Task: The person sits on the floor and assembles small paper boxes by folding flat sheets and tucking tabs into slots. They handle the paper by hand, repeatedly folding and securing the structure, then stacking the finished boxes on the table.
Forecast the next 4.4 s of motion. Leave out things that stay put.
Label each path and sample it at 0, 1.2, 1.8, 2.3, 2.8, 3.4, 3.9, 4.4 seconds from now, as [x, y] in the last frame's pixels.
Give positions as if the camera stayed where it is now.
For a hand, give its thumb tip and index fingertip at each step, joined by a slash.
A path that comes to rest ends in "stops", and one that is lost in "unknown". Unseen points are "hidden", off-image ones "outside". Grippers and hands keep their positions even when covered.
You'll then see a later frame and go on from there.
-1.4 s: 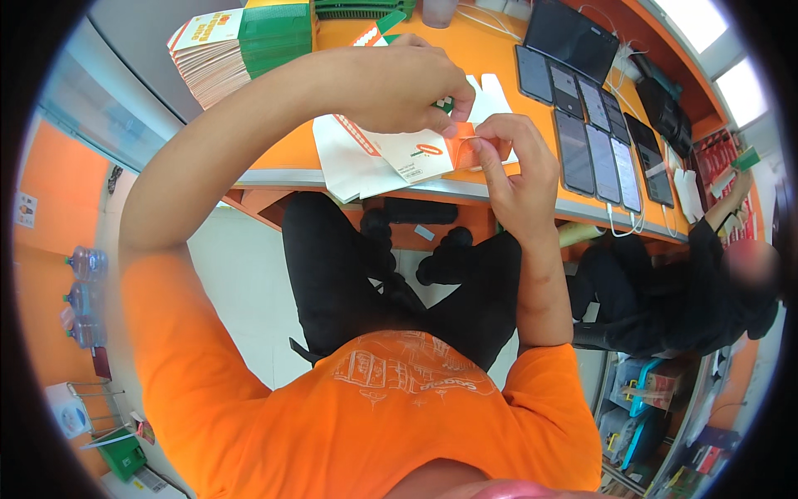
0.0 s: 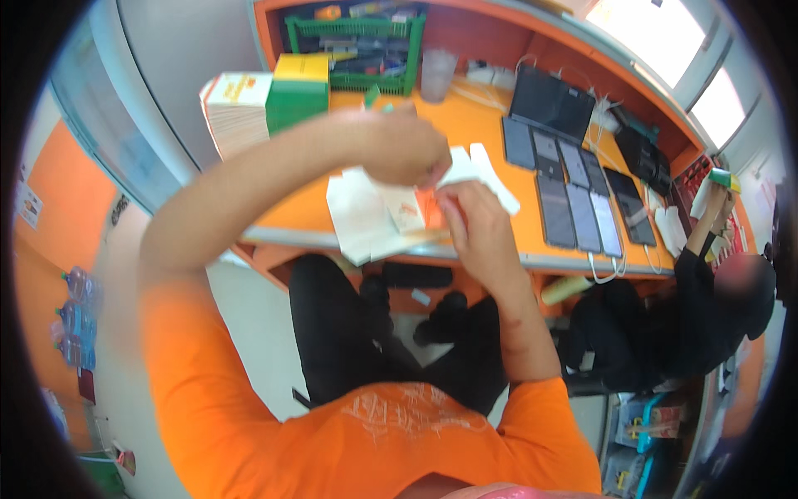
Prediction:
printed paper burger box: [409, 203] [392, 198] [420, 134] [366, 149] [353, 205] [414, 233] [425, 241] [443, 268]
left hand: [416, 179]/[421, 184] [433, 197]/[432, 188] [415, 239]/[421, 148] [368, 235]/[341, 168] [317, 216]/[351, 183] [323, 183]/[395, 175] [409, 215]/[411, 218] [433, 226]/[423, 232]
right hand: [448, 204]/[450, 197] [445, 203]/[456, 190] [471, 161]/[487, 150] [509, 162]/[494, 150] [426, 184]/[407, 175] [467, 183]/[457, 172] [437, 212]/[482, 171] [453, 255]/[465, 239]

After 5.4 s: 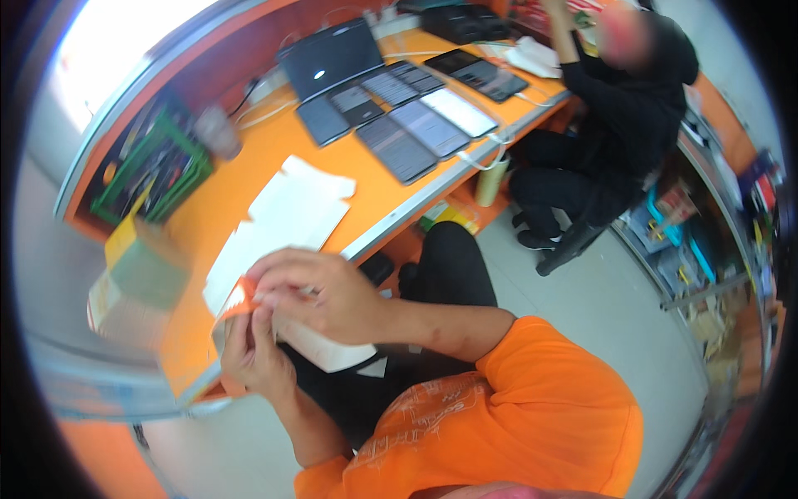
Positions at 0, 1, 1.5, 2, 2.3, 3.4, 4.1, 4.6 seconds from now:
printed paper burger box: [281, 327] [209, 279] [268, 259] [257, 265] [251, 264] [246, 255] [323, 317] [323, 339]
left hand: [260, 303]/[250, 295] [240, 268]/[224, 238] [264, 290]/[245, 250] [251, 297]/[237, 291] [242, 295]/[232, 295] [216, 291]/[157, 273] [261, 293]/[276, 285] [253, 308]/[284, 296]
right hand: [272, 303]/[263, 295] [254, 278]/[244, 250] [201, 209]/[202, 199] [273, 286]/[264, 277] [279, 289]/[273, 287] [261, 256]/[260, 234] [297, 233]/[304, 237] [291, 254]/[321, 270]

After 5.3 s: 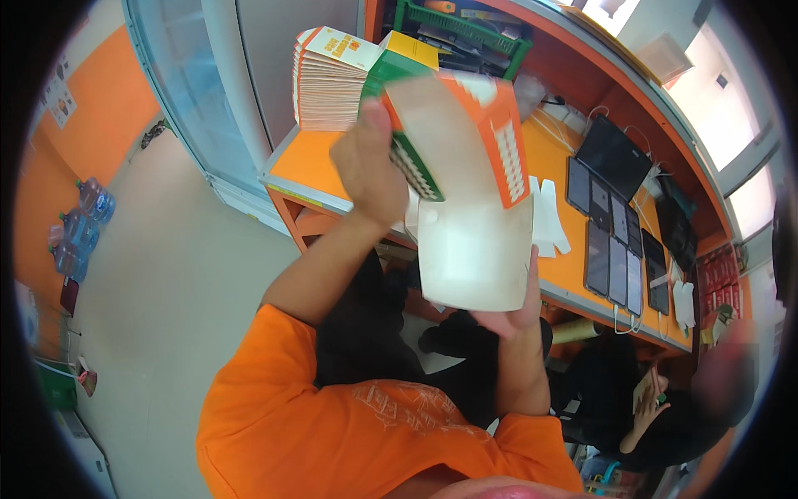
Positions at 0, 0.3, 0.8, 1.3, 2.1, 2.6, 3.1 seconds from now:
printed paper burger box: [468, 193] [435, 74] [380, 40] [359, 61] hidden hidden hidden
left hand: [364, 90]/[413, 128] outside [337, 13]/[326, 27] [318, 33]/[310, 23] [366, 62]/[370, 49] [370, 62]/[370, 50] [366, 57]/[371, 51]
right hand: [533, 243]/[477, 217] [467, 126]/[482, 58] [413, 65]/[416, 26] [364, 52]/[395, 42] [369, 50]/[382, 51] [373, 44]/[383, 45] [451, 48]/[447, 54]

